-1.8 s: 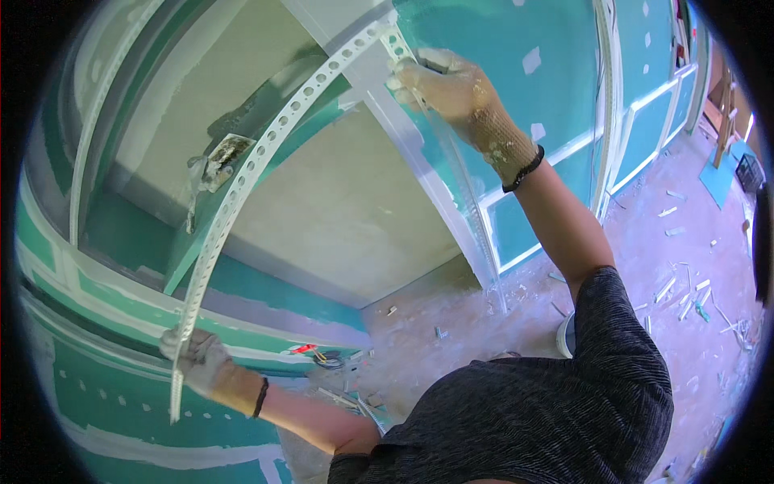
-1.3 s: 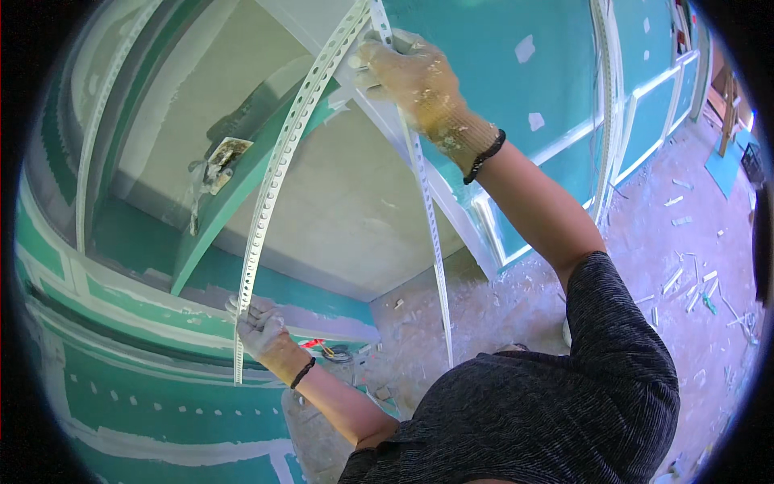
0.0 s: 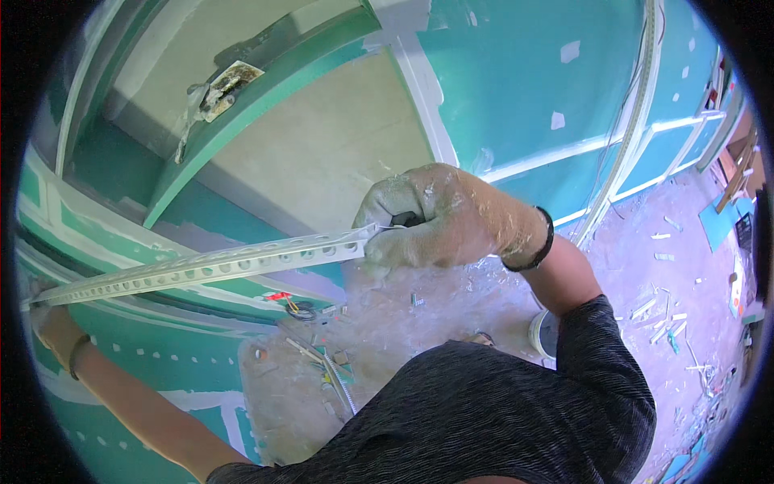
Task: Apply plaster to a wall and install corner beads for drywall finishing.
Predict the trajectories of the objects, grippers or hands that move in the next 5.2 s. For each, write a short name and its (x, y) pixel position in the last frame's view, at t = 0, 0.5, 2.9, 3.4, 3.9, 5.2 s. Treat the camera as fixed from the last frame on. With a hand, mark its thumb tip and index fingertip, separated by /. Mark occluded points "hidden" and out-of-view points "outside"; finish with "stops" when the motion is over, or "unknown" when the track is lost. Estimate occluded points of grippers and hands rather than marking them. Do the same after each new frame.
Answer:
short white perforated corner bead: (200, 269) (258, 269) (324, 324) (324, 324) (318, 311) (289, 286)
long white perforated corner bead: (503, 196) (498, 183) (560, 157) stops
left hand: (42, 283)/(45, 280) (198, 337)/(191, 338) (240, 399)/(244, 394) (234, 390)/(231, 385) (231, 353)/(235, 347) (316, 328)/(318, 310)
right hand: (378, 255)/(377, 250) (514, 54)/(489, 44) (593, 75)/(608, 66) (434, 238)/(425, 219) (398, 235)/(398, 224) (476, 252)/(476, 257)

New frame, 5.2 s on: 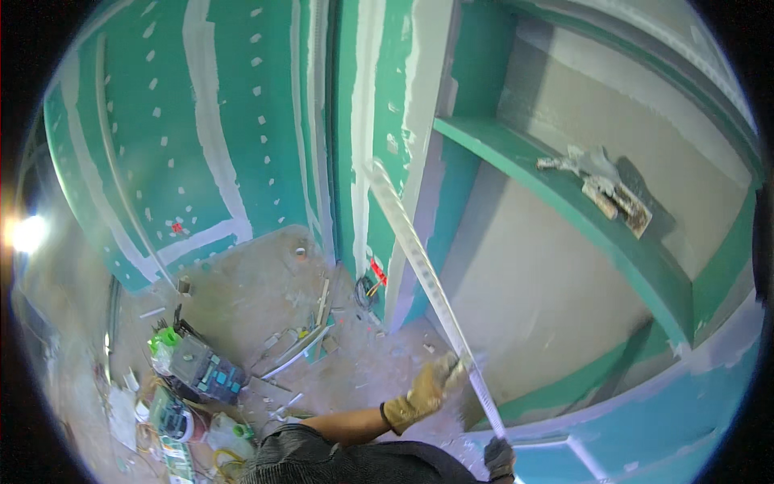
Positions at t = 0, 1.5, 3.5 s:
short white perforated corner bead: (435, 296) (582, 270) (407, 203)
wide putty knife: (578, 163) (578, 163) (608, 320)
left hand: (462, 367)/(469, 357) (559, 207)/(563, 223) (349, 155)/(367, 157)
right hand: (505, 437)/(501, 439) (626, 475)/(622, 467) (575, 345)/(579, 355)

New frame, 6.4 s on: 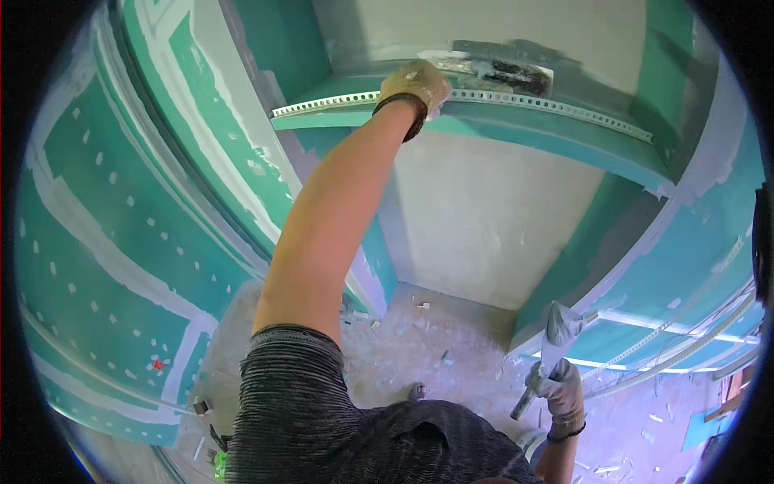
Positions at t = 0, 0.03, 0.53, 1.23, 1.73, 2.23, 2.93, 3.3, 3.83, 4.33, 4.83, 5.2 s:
wide putty knife: (554, 345) (555, 344) (505, 316) (366, 291) (350, 308) (354, 301) (356, 309) (348, 308) (368, 303) (353, 285) (363, 302) (359, 292)
rectangular plastering trowel: (496, 74) (496, 74) (496, 74) (496, 74) (508, 77) (552, 50) (520, 94) (504, 90) (419, 316) (546, 325) (644, 238) (615, 250)
left hand: (431, 93)/(424, 95) (433, 91)/(423, 92) (489, 378)/(494, 341) (366, 338)/(372, 318) (347, 350)/(354, 336) (357, 337)/(356, 334) (359, 343)/(360, 341) (353, 343)/(354, 342) (380, 336)/(375, 336) (365, 330)/(364, 324) (360, 339)/(360, 334) (350, 329)/(348, 327)
right hand: (533, 379)/(537, 374) (533, 379)/(536, 373) (486, 362)/(491, 348) (533, 114)/(537, 104) (504, 95)/(510, 86) (538, 95)/(528, 73) (508, 126)/(500, 105) (504, 153)/(505, 126) (439, 325)/(448, 310) (588, 341)/(571, 319) (671, 232)/(653, 236) (635, 227)/(626, 242)

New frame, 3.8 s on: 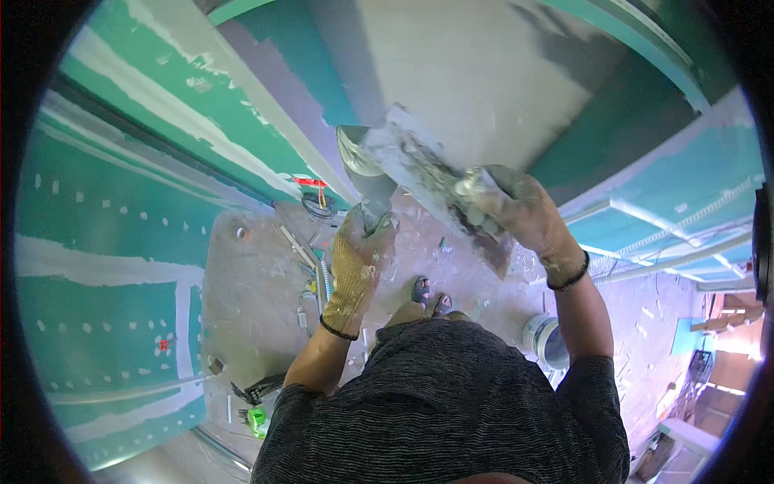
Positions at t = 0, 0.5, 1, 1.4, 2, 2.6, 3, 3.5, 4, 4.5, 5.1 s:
wide putty knife: (369, 179) (351, 155) (361, 180) (352, 169) (352, 143) (311, 126) (263, 161) (265, 183) (274, 169) (292, 141) (281, 136)
rectangular plastering trowel: (438, 188) (600, 206) (679, 131) (654, 131) (548, 149) (376, 166) (234, 53) (236, 73) (338, 49) (317, 154) (404, 86)
left hand: (392, 220)/(383, 220) (375, 214)/(371, 206) (364, 228)/(362, 222) (348, 217)/(345, 216) (347, 193)/(345, 190) (307, 165)/(311, 164) (267, 200)/(271, 201) (268, 219)/(270, 224) (276, 209)/(279, 212) (293, 176)/(299, 175) (282, 179)/(285, 176)
right hand: (475, 196)/(477, 177) (639, 224)/(618, 196) (707, 135)/(687, 131) (680, 114)/(666, 127) (568, 138)/(568, 147) (381, 167)/(412, 166) (227, 66)/(255, 72) (219, 62)/(242, 54) (355, 13)/(352, 46) (333, 154)/(341, 175) (410, 102)/(418, 109)

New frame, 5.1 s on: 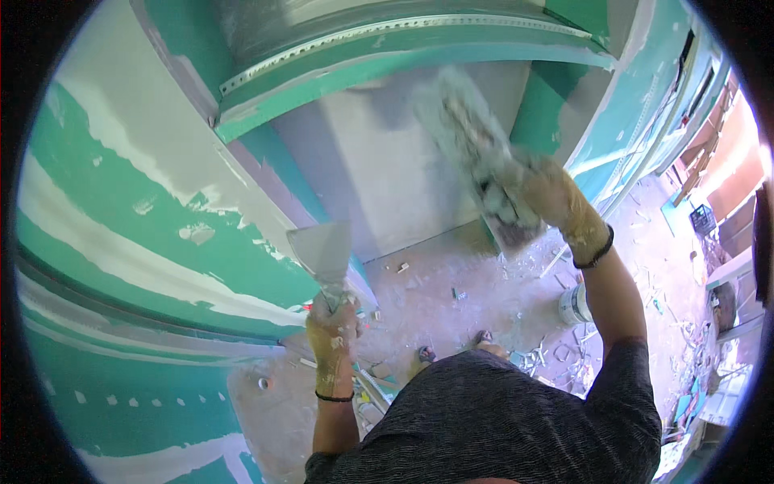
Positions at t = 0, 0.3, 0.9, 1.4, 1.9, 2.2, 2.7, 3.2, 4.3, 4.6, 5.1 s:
wide putty knife: (324, 257) (348, 266) (348, 264) (373, 230) (359, 221) (354, 216) (303, 343) (274, 478) (294, 448) (305, 442) (313, 399)
rectangular plastering trowel: (478, 157) (442, 111) (557, 119) (517, 211) (425, 235) (430, 232) (409, 260) (238, 212) (248, 198) (282, 143) (400, 221)
left hand: (353, 297)/(348, 295) (371, 307)/(371, 311) (369, 306)/(369, 310) (390, 277)/(385, 278) (389, 267)/(375, 266) (382, 264)/(367, 262) (353, 373)/(345, 374) outside (348, 463)/(325, 464) (358, 460)/(336, 459) (348, 414)/(335, 415)
right hand: (497, 168)/(487, 173) (437, 100)/(435, 116) (582, 85)/(560, 86) (546, 208)/(535, 215) (453, 237)/(448, 228) (447, 228)/(440, 218) (424, 231)/(409, 244) (258, 218)/(244, 203) (262, 199)/(257, 194) (289, 160)/(281, 152) (431, 244)/(401, 241)

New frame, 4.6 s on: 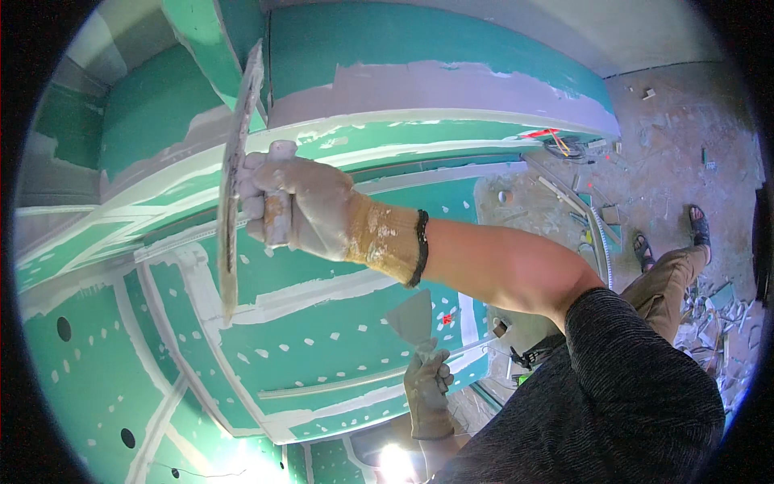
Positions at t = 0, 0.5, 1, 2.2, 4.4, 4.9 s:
wide putty knife: (414, 322) (403, 306) (387, 282) (358, 342) (671, 230) (701, 241)
rectangular plastering trowel: (236, 179) (325, 257) (408, 251) (186, 157) hidden hidden
left hand: (440, 355)/(435, 342) (424, 329)/(424, 320) (419, 306)/(416, 301) (402, 371)/(398, 367) (672, 250)/(668, 244) (702, 246)/(697, 250)
right hand: (258, 174)/(245, 178) (426, 258)/(377, 248) (446, 253)/(436, 216) (209, 133)/(186, 157) unknown

